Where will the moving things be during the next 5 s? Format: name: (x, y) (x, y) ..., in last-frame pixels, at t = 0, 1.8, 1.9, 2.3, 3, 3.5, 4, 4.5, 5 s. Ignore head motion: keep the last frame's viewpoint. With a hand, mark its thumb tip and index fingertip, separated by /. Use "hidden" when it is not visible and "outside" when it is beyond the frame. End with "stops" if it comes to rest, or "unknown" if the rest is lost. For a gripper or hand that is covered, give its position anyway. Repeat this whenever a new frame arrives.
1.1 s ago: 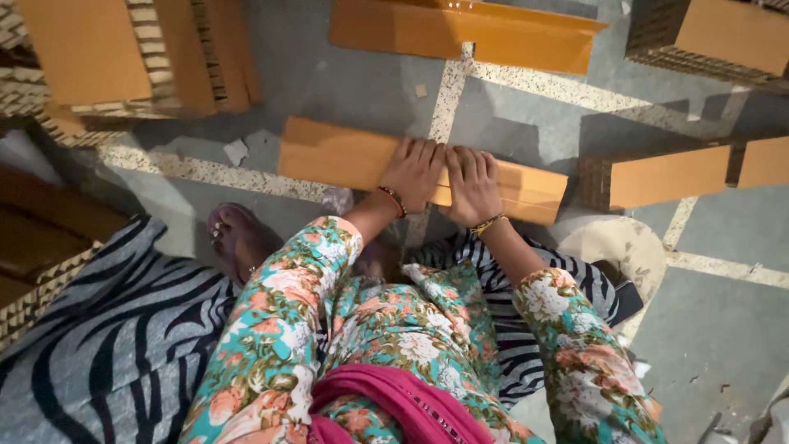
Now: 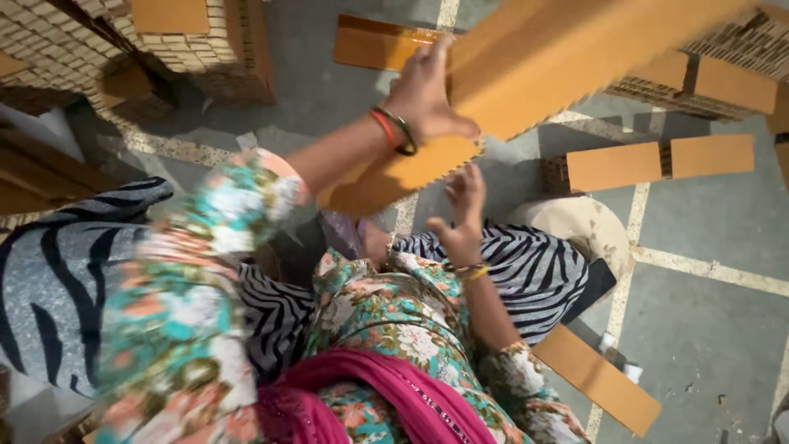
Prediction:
orange-covered honeycomb cardboard block: (524, 86) hidden hidden hidden hidden outside stops
notched honeycomb cardboard block: (656, 163) (656, 163) (656, 163) (668, 164) (710, 133) (486, 81) (382, 108) (430, 162) (430, 164)
folded orange cardboard cover: (388, 47) (388, 47) (388, 47) (388, 47) (388, 47) (388, 47) (388, 47) (388, 47) (433, 6)
right hand: (426, 220)/(470, 166) (336, 23)/outside (376, 93)/(363, 83) (575, 156)/(602, 156) (653, 168)/(654, 139) (399, 196)/(433, 154) (427, 160)/(478, 95) (438, 195)/(450, 143) (392, 79)/(407, 24)

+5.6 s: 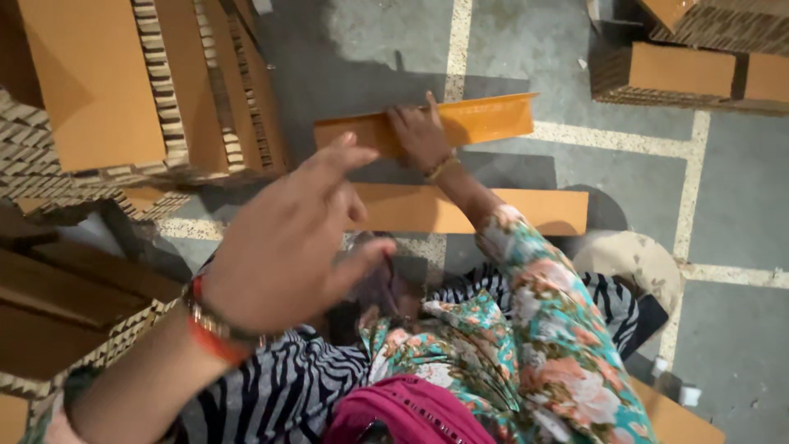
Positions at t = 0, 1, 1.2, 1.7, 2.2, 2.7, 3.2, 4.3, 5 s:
notched honeycomb cardboard block: (450, 210) (450, 210) (450, 210) (450, 210) (450, 210) (451, 178) (437, 124) (430, 124) (430, 124)
folded orange cardboard cover: (427, 126) (544, 247) (553, 259) (603, 276) (618, 178) (700, 207) (582, 211) (555, 176) (543, 157)
left hand: (393, 246)/(351, 215) (474, 293)/(514, 216) (487, 299)/(510, 242) (572, 256)/(590, 236) (541, 211)/(550, 140) (443, 214)/(449, 160) (456, 155)/(458, 98) (512, 187)/(476, 183) (482, 211)/(480, 136)
right hand: (402, 136)/(391, 104) (484, 257)/(496, 211) (500, 256)/(505, 221) (536, 238)/(541, 231) (607, 201)/(627, 194) (708, 252)/(755, 252) (571, 240)/(597, 223) (515, 192)/(516, 186) (494, 215)/(497, 193)

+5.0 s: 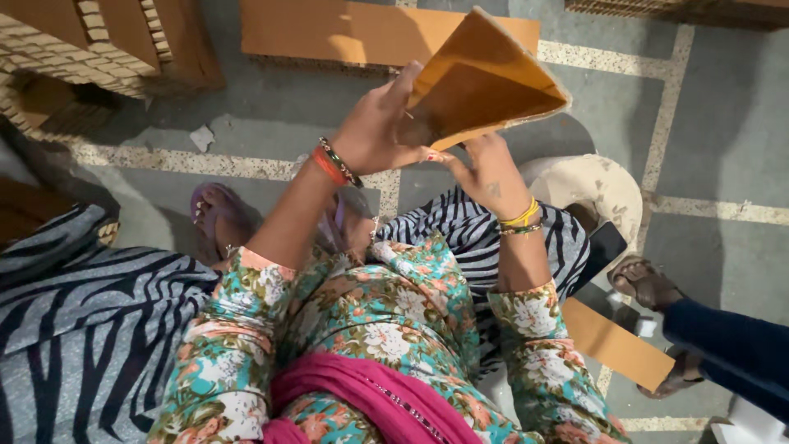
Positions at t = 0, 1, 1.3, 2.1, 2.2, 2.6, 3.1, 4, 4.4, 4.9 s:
folded orange cardboard cover: (478, 86) (477, 94) (461, 87) (470, 80) (473, 77) (459, 77) (453, 61) (476, 78) (501, 70) (514, 69)
left hand: (427, 154)/(417, 58) (428, 175)/(413, 85) (429, 159)/(425, 110) (421, 182)/(417, 102) (414, 179)/(405, 111) (415, 170)/(405, 113) (427, 134)/(409, 106) (447, 202)/(405, 79) (442, 185)/(424, 99) (449, 167)/(420, 91)
right hand: (440, 158)/(442, 131) (434, 174)/(434, 151) (424, 159)/(429, 143) (421, 177)/(422, 154) (419, 176)/(419, 157) (413, 169)/(413, 150) (414, 132)/(422, 119) (443, 205)/(445, 170) (433, 181)/(439, 165) (444, 164)/(442, 151)

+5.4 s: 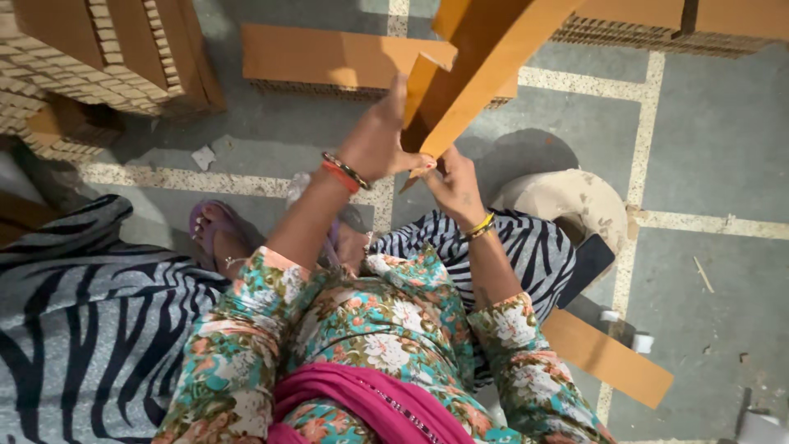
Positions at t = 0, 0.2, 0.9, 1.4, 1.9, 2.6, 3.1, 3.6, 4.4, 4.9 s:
notched honeycomb cardboard block: (372, 65) (372, 65) (372, 65) (372, 65) (372, 65) (396, 58) (382, 121) (378, 112) (375, 123) (372, 129)
folded orange cardboard cover: (475, 68) (508, 48) (440, 54) (477, 55) (439, 89) (511, 77) (440, 93) (417, 145) (384, 132) (372, 129)
left hand: (434, 163)/(405, 65) (436, 153)/(416, 81) (430, 134)/(392, 58) (444, 141)/(413, 97) (427, 162)/(411, 95) (397, 91)/(393, 37) (343, 102)/(347, 88) (246, 54)/(238, 25) (347, 155)/(356, 93) (353, 162)/(351, 100)
right hand: (423, 166)/(423, 147) (424, 156)/(427, 143) (405, 184)/(403, 168) (426, 161)/(423, 145) (490, 144)/(538, 108) (547, 120)/(576, 97) (464, 127)/(479, 90) (414, 161)/(418, 133) (373, 164)/(372, 135) (394, 166)/(410, 105)

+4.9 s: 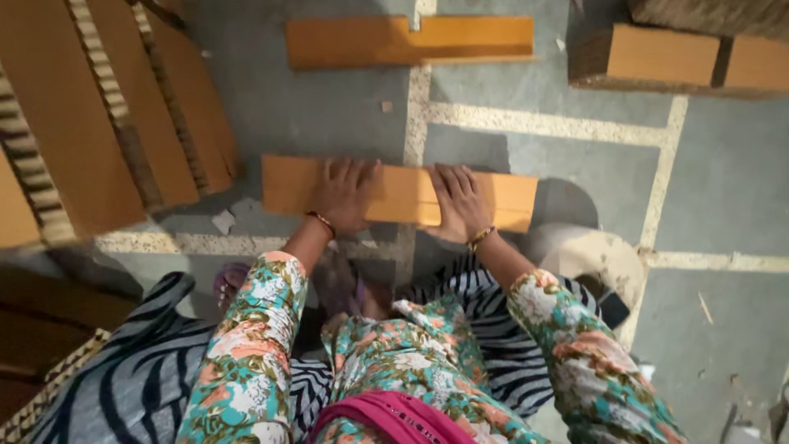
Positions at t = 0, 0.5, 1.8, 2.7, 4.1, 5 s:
notched honeycomb cardboard block: (398, 194) (404, 208) (425, 199) (522, 281) stops
folded orange cardboard cover: (398, 192) (415, 244) (450, 198) (526, 278) stops
folded orange cardboard cover: (411, 41) (411, 41) (437, 71) (438, 207) (449, 335) (504, 263)
left hand: (377, 221)/(376, 162) (381, 216)/(375, 163) (351, 121)/(329, 67) (261, 209)/(226, 143) (428, 347)/(503, 277) (483, 273)/(491, 248)
right hand: (419, 226)/(435, 168) (419, 226)/(434, 169) (415, 219)/(434, 168) (577, 147)/(597, 138) (380, 288)/(461, 207) (460, 237)/(509, 217)

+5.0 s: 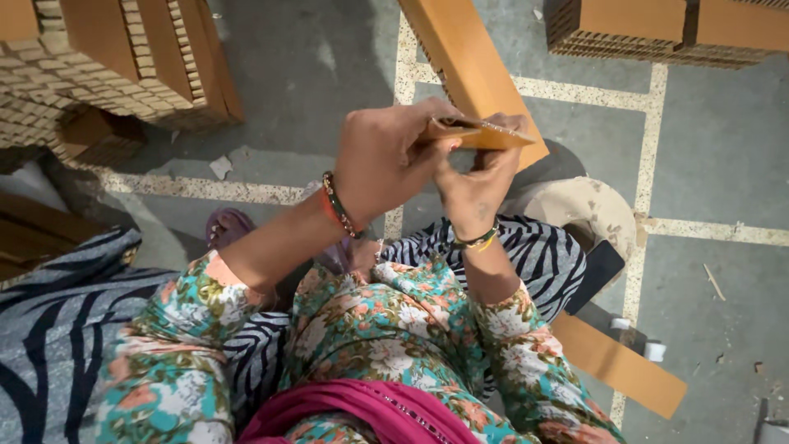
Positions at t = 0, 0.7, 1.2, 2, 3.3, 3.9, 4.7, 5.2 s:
folded orange cardboard cover: (475, 133) (439, 114) (470, 132) (425, 119) (357, 79) (484, 132) (446, 157) (454, 154)
left hand: (455, 142)/(461, 112) (422, 175)/(431, 118) (438, 146)/(448, 124) (424, 152)/(419, 98) (374, 105)/(360, 97) (405, 139)/(413, 155) (472, 213)/(450, 74) (471, 169)/(442, 146)
right hand: (439, 143)/(486, 118) (409, 172)/(448, 101) (425, 143)/(457, 123) (403, 184)/(414, 141) (471, 159)/(510, 136) (585, 188)/(631, 113) (445, 196)/(458, 149) (455, 172)/(461, 164)

